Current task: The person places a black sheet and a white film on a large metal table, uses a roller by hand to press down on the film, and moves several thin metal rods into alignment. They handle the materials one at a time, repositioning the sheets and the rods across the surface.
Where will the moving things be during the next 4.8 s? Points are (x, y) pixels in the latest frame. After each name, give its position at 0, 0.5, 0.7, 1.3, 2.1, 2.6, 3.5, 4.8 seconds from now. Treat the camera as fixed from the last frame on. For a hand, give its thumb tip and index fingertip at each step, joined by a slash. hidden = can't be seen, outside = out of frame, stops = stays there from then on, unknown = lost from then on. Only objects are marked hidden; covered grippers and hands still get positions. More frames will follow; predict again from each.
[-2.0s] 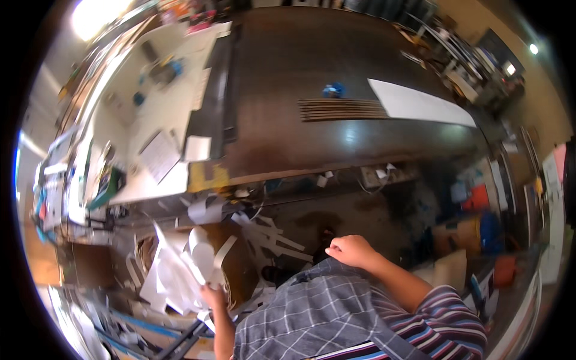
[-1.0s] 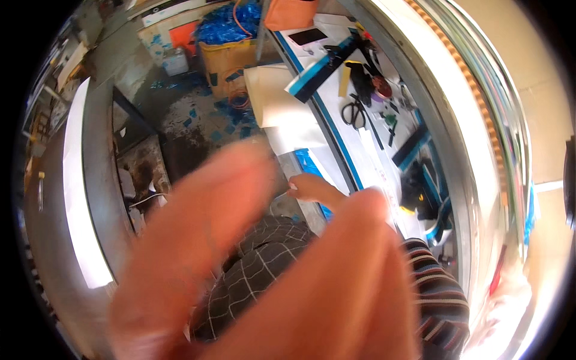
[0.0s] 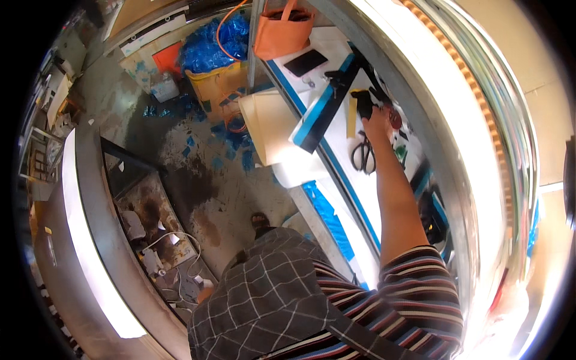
black glove with yellow cuff: (364, 103) (357, 93) (259, 84) (116, 264) (85, 232) (59, 215) hidden hidden
small blue wrapped weight: outside outside outside outside outside outside outside (142, 359)
left hand: (184, 269)/(184, 263) (180, 260)/(180, 260) (192, 215)/(189, 206) (119, 266)/(116, 259) (81, 229)/(85, 229) (69, 200)/(68, 205) (99, 256)/(94, 273) outside
right hand: (367, 115)/(374, 108) (376, 91)/(370, 85) (313, 91)/(299, 78) (116, 242)/(116, 241) (87, 218)/(86, 221) (65, 228)/(71, 239) (72, 204)/(61, 196) (78, 221)/(60, 217)

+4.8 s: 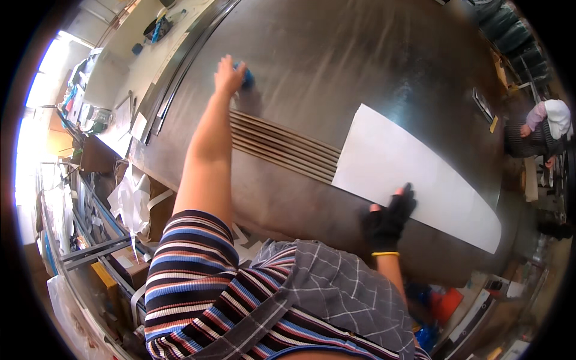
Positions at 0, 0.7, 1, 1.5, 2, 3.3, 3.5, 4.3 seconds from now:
small blue wrapped weight: (243, 77) (201, 62) stops
black sheet on a thin rod: hidden (278, 163) (272, 157) (275, 198) (263, 197) (218, 160) (219, 161) (193, 148)
long white backing paper: hidden hidden hidden (339, 208) (328, 201) (254, 150) (252, 152) (266, 157)
left hand: (243, 65)/(229, 56) (186, 123)/(187, 124) (167, 115)/(168, 114) (154, 146)/(155, 144) (178, 159)/(178, 155) (194, 148)/(191, 144) stops
right hand: (373, 206)/(402, 188) (288, 185)/(307, 170) (379, 204)/(361, 194) (317, 215)/(309, 227) (351, 216)/(376, 211) (200, 157)/(206, 144) (211, 156)/(215, 151) (222, 147)/(226, 149)

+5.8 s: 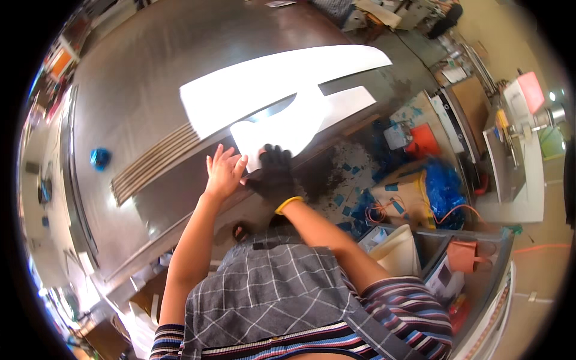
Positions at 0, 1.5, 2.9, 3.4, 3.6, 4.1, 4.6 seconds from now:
long white backing paper: (292, 124) (114, 323) hidden hidden hidden hidden hidden
yellow-handled corded heating iron: hidden hidden (248, 124) (232, 125) (225, 124) (247, 182) (310, 225)
left hand: (246, 160)/(240, 160) (116, 315)/(120, 332) (262, 205)/(267, 195) (260, 214)/(266, 205) (259, 214)/(265, 205) (266, 205)/(273, 198) (260, 228)/(268, 215)
right hand: (248, 177)/(264, 152) (211, 250)/(208, 251) (252, 134)/(257, 133) (230, 137)/(234, 137) (220, 132)/(227, 132) (239, 188)/(241, 192) (298, 232)/(302, 234)

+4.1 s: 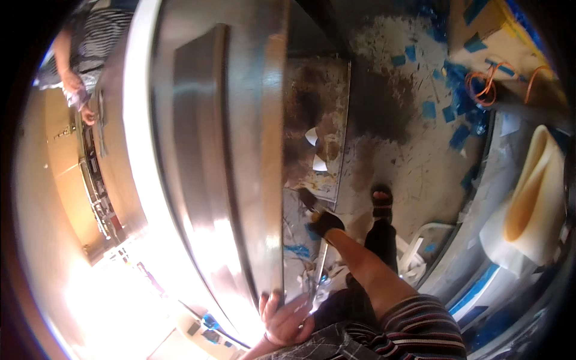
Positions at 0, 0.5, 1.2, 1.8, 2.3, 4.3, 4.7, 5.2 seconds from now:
black sheet on a thin rod: (205, 162) (205, 162) (274, 242) (281, 237) (282, 246) (273, 264) (268, 258) (296, 218)
yellow-handled corded heating iron: (314, 209) (396, 247) (291, 359) (303, 228) (278, 332) (290, 289) outside outside
left hand: (305, 316)/(307, 307) (316, 334)/(309, 331) (290, 332)/(286, 334) (286, 344)/(283, 345) stops
right hand: (309, 228)/(317, 221) (392, 246)/(400, 242) (311, 349)/(310, 338) (325, 221)/(345, 175) (308, 320)/(304, 302) (323, 283)/(328, 263) (291, 356)/(286, 347) outside

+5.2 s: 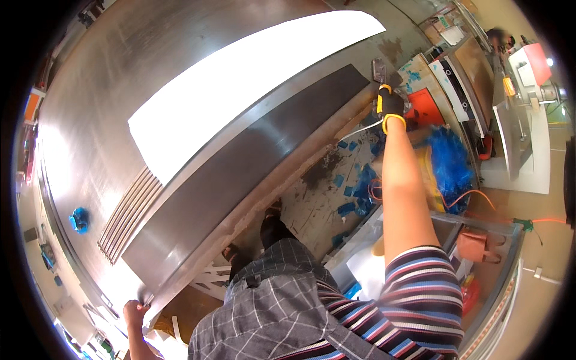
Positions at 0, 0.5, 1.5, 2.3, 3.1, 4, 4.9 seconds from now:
small blue wrapped weight: (80, 220) (80, 220) (80, 220) (80, 220) (87, 226) (78, 249) (78, 249)
black sheet on a thin rod: (234, 175) (209, 194) (170, 249) (166, 42) (168, 48) (168, 48) hidden
left hand: (146, 310)/(140, 310) (146, 307)/(142, 308) (145, 314)/(137, 316) (101, 146)/(96, 146) (89, 217)/(82, 216) (112, 265)/(113, 264) (144, 300)/(135, 297)
right hand: (378, 85)/(380, 94) (314, 115)/(324, 89) (229, 205)/(219, 214) (231, 15)/(216, 29) (228, 128)/(225, 95) (208, 171)/(207, 175) (196, 217)/(195, 189)

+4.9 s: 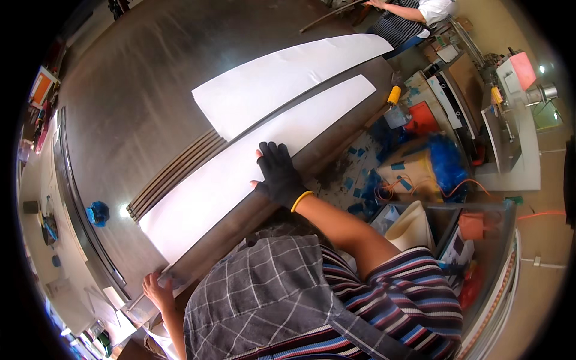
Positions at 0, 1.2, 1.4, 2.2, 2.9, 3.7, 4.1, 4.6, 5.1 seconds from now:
yellow-handled corded heating iron: (394, 94) (394, 94) (394, 94) (394, 94) (394, 94) (388, 102) (398, 120) (209, 242) (362, 120)
black sheet on a thin rod: (239, 205) (225, 219) (228, 216) (221, 195) (268, 157) (268, 157) (268, 157) (253, 158) (279, 133)
long white backing paper: (248, 166) (232, 182) (230, 182) (328, 119) (328, 109) (88, 239) (173, 329) hidden hidden
left hand: (163, 281)/(153, 276) (182, 260)/(175, 262) (184, 260)/(176, 261) (177, 269)/(170, 272) (300, 172)/(292, 162) (130, 278)/(122, 276) (134, 313)/(125, 321) (155, 256)/(150, 254) (156, 256)/(151, 256)
right hand: (256, 179)/(261, 153) (200, 273)/(180, 251) (195, 255)/(188, 243) (386, 146)/(391, 145) (358, 104)/(356, 107) (376, 106)/(384, 110) (388, 126)/(394, 129) (221, 254)/(219, 234) (361, 126)/(364, 126)

